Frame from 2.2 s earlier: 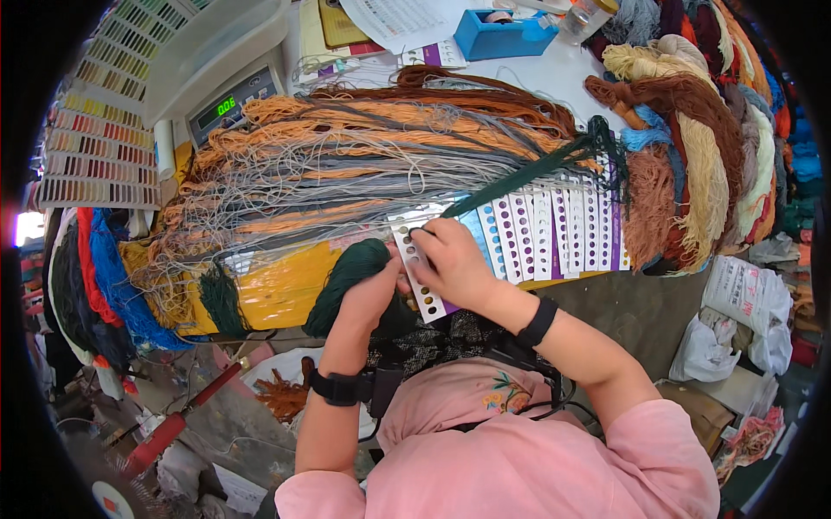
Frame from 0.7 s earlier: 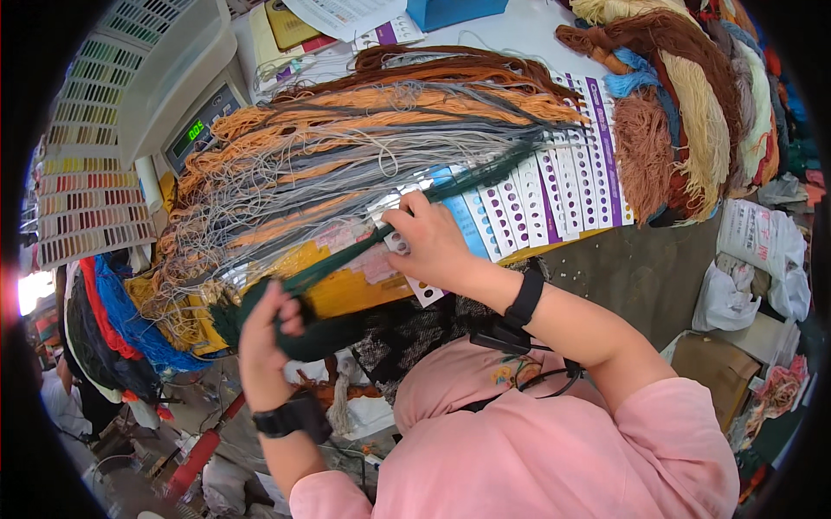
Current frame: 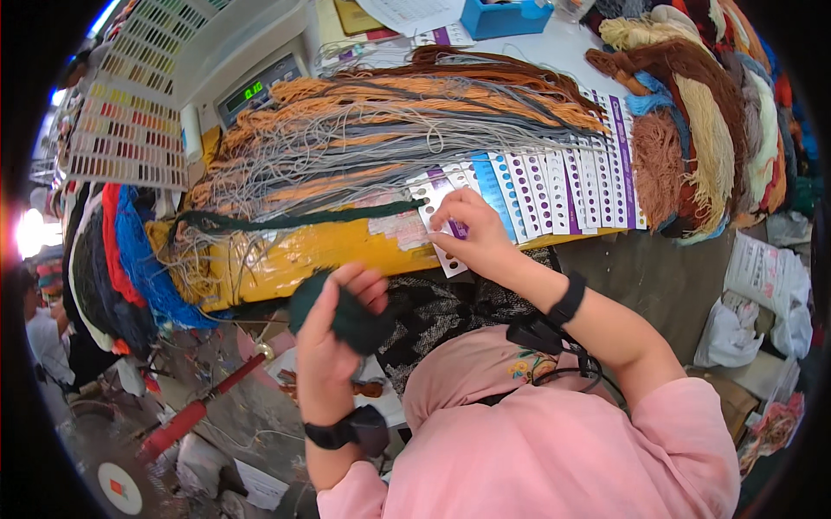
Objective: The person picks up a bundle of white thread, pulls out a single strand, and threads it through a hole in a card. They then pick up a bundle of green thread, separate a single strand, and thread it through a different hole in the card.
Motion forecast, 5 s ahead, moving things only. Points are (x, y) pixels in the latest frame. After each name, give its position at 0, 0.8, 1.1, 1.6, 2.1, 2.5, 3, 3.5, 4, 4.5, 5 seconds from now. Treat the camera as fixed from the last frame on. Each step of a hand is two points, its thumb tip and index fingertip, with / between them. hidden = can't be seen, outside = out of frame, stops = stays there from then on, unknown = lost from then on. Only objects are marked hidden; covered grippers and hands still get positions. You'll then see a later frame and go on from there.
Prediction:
dark green thread skein: (344, 314) (415, 307) (421, 305) (422, 306) (407, 298) (417, 303) (406, 301) (404, 302) (414, 307) (411, 302) (418, 303)
left hand: (323, 279)/(356, 263) (372, 277)/(446, 251) (382, 277)/(450, 251) (385, 281)/(451, 255) (422, 278)/(437, 260) (398, 275)/(437, 251) (418, 277)/(439, 250) (412, 280)/(434, 267) (397, 280)/(436, 261) (409, 273)/(434, 260) (396, 274)/(439, 261)
right hand: (436, 234)/(439, 218) (464, 281)/(453, 281) (448, 282)/(439, 282) (447, 292)/(441, 297) (449, 286)/(443, 289) (466, 260)/(464, 276) (455, 277)/(453, 275) (456, 272)/(448, 270) (445, 283)/(432, 278) (450, 275)/(446, 272) (458, 279)/(442, 272)

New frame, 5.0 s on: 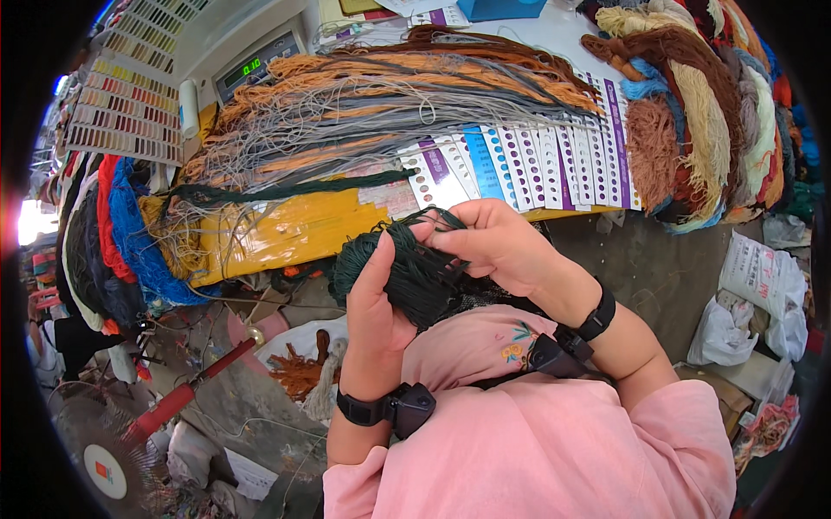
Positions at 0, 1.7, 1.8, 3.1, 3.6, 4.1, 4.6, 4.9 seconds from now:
dark green thread skein: (403, 269) (391, 263) (391, 265) (293, 298) (384, 199) (372, 201) (372, 204) (378, 198)
length of dark green threads: hidden hidden hidden (637, 58) (539, 99) (529, 104) (526, 111) (527, 114)
white and purple punched card: (441, 175) (441, 175) (441, 175) (441, 175) (467, 188) (455, 187) (454, 188) (457, 195)
left hand: (380, 237)/(425, 225) (391, 246)/(422, 228) (394, 247)/(422, 232) (259, 254)/(268, 242) (444, 186)/(445, 194) (433, 181)/(436, 182) (387, 173)/(396, 166) (426, 182)/(427, 182)
right hand: (444, 242)/(428, 235) (441, 244)/(433, 245) (443, 242)/(436, 242) (593, 69)/(586, 69) (472, 167)/(470, 154) (448, 190)/(444, 166) (450, 182)/(448, 164) (447, 176)/(445, 154)

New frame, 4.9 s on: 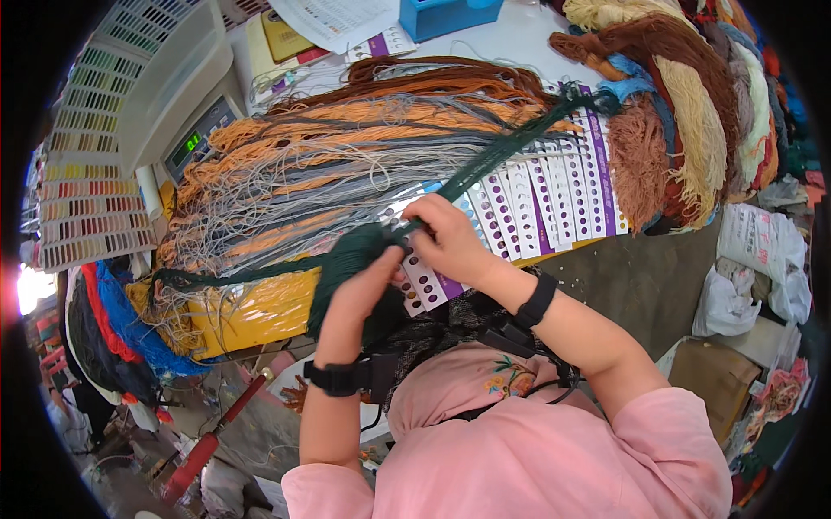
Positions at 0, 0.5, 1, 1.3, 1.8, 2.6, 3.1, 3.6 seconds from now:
dark green thread skein: (348, 270) (210, 354) (350, 353) (346, 358) (365, 369) (361, 362) (367, 361) (359, 348)
length of dark green threads: (493, 156) (277, 265) (267, 281) stops
white and purple punched card: (425, 266) (417, 268) (405, 259) stops
left hand: (393, 247)/(395, 241) (141, 323)/(147, 323) (324, 330)/(361, 298) (353, 342)/(378, 302) (348, 345)/(383, 315) (367, 341)/(392, 315) (361, 338)/(390, 316) (366, 325)/(389, 308)
right hand: (414, 236)/(409, 214) (398, 249)/(401, 221) (387, 314)/(388, 316) (395, 338)/(387, 337) (408, 337)/(400, 338) (413, 332)/(406, 335) (405, 335)/(393, 335) (394, 342)/(391, 340)

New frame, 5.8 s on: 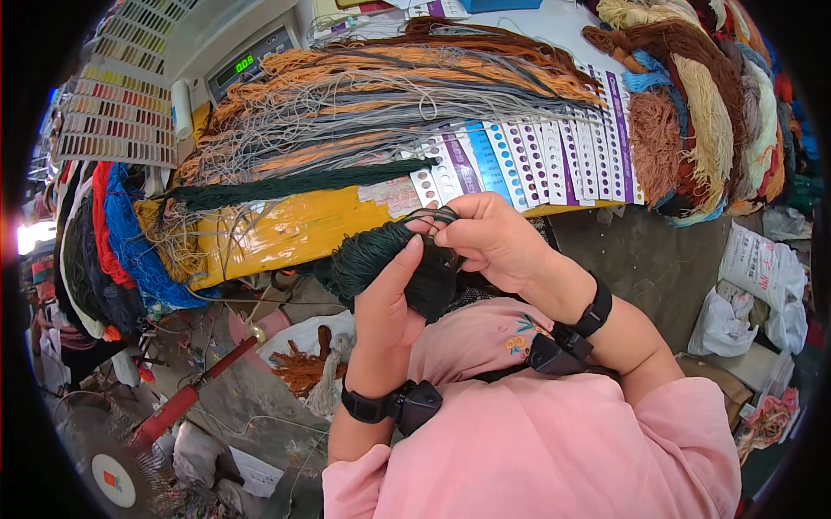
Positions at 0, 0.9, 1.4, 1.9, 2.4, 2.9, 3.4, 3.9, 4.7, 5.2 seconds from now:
dark green thread skein: (387, 262) (399, 271) (393, 268) (403, 272) (393, 271) (366, 264) (303, 295) (302, 278) (390, 192) (379, 188)
length of dark green threads: hidden hidden hidden hidden hidden (447, 248) (524, 154) (651, 61) (558, 102) (542, 111)
white and purple punched card: (462, 165) (462, 165) (462, 165) (462, 165) (462, 165) (462, 165) (462, 165) (462, 165) (468, 181) (461, 190)
left hand: (409, 243)/(422, 220) (383, 237)/(425, 219) (407, 246)/(429, 222) (389, 239)/(429, 216) (406, 243)/(426, 221) (394, 246)/(406, 268) (215, 330)/(223, 327) (269, 237)/(278, 221) (450, 171)/(457, 176) (422, 163)/(420, 166)
right hand: (440, 238)/(418, 228) (456, 226)/(459, 235) (453, 250)/(448, 251) (454, 234)/(443, 235) (436, 244)/(420, 233) (471, 261)/(467, 259) (680, 70)/(675, 75) (603, 78)/(596, 76) (464, 191)/(464, 161) (470, 182)/(469, 156)

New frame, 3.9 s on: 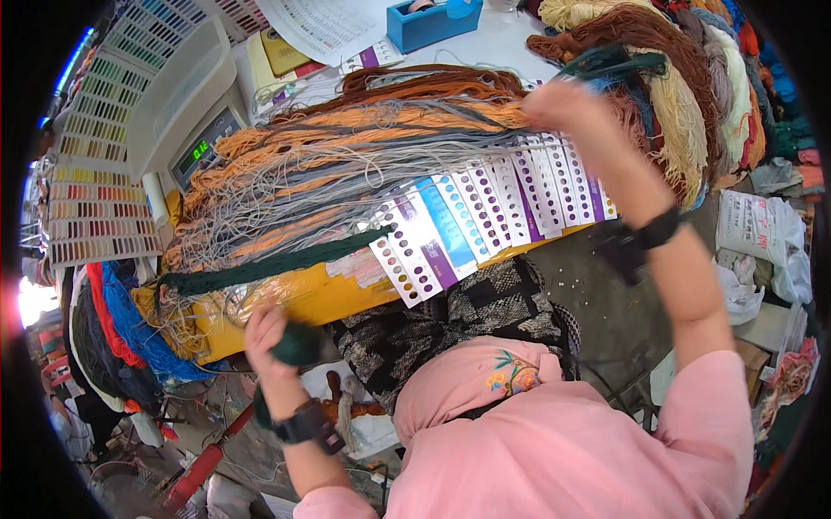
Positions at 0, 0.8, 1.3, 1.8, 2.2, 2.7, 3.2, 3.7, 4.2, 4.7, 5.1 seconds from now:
dark green thread skein: (296, 345) (361, 258) (349, 258) (376, 254) (256, 343) (311, 374) (367, 345) (374, 355) (378, 352) (389, 352) (386, 347)
length of dark green threads: (613, 65) (518, 131) (503, 143) (501, 149) (302, 262) (293, 253) stops
white and purple punched card: (431, 244) (435, 234) (428, 247) (447, 253) (441, 248) (442, 255) (432, 243) stops
left hand: (260, 311)/(265, 296) (417, 226)/(424, 230) (386, 226)/(386, 227) (422, 235)/(424, 222) (186, 296)/(193, 314) (299, 354)/(306, 349) (378, 317)/(408, 283) (402, 328)/(431, 303) (408, 329)/(430, 306) (377, 329)/(422, 292) (396, 322)/(420, 291)
right hand: (558, 104)/(551, 101) (431, 248)/(426, 218) (436, 237)/(431, 211) (444, 220)/(434, 204) (421, 234)/(424, 210) (427, 240)/(428, 215) (413, 316)/(405, 318) (441, 338)/(431, 344) (447, 332)/(433, 335) (438, 323)/(429, 323) (442, 319)/(432, 318)

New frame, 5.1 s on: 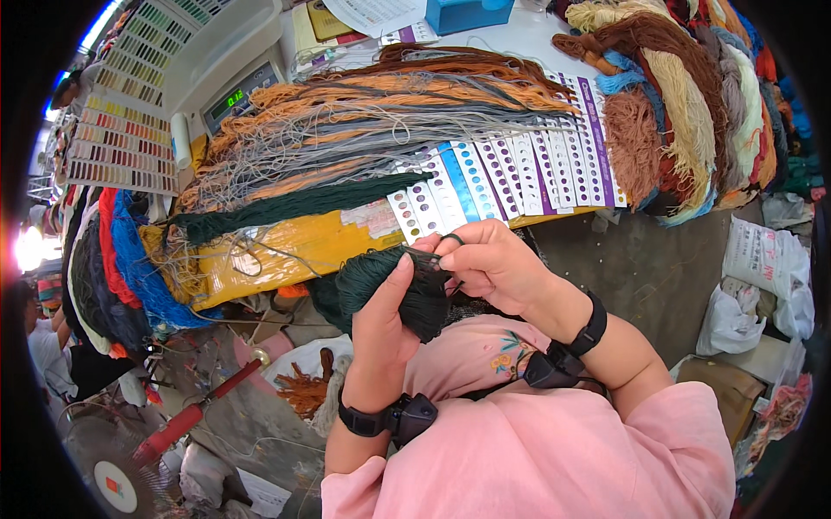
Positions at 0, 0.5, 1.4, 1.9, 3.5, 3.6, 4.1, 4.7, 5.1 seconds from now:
left hand: (400, 259)/(426, 238) (405, 261)/(423, 241) (404, 268)/(420, 250) (408, 261)/(422, 248) (363, 265)/(410, 255) (360, 266)/(408, 254) (357, 267)/(407, 254) (349, 275)/(398, 253) (356, 266)/(409, 235)
right hand: (447, 259)/(437, 258) (434, 268)/(429, 267) (436, 264)/(429, 266) (442, 259)/(446, 266) (440, 253)/(431, 253) (435, 255)/(426, 255) (434, 260)/(420, 257) (441, 249)/(423, 253) (419, 267)/(406, 265)

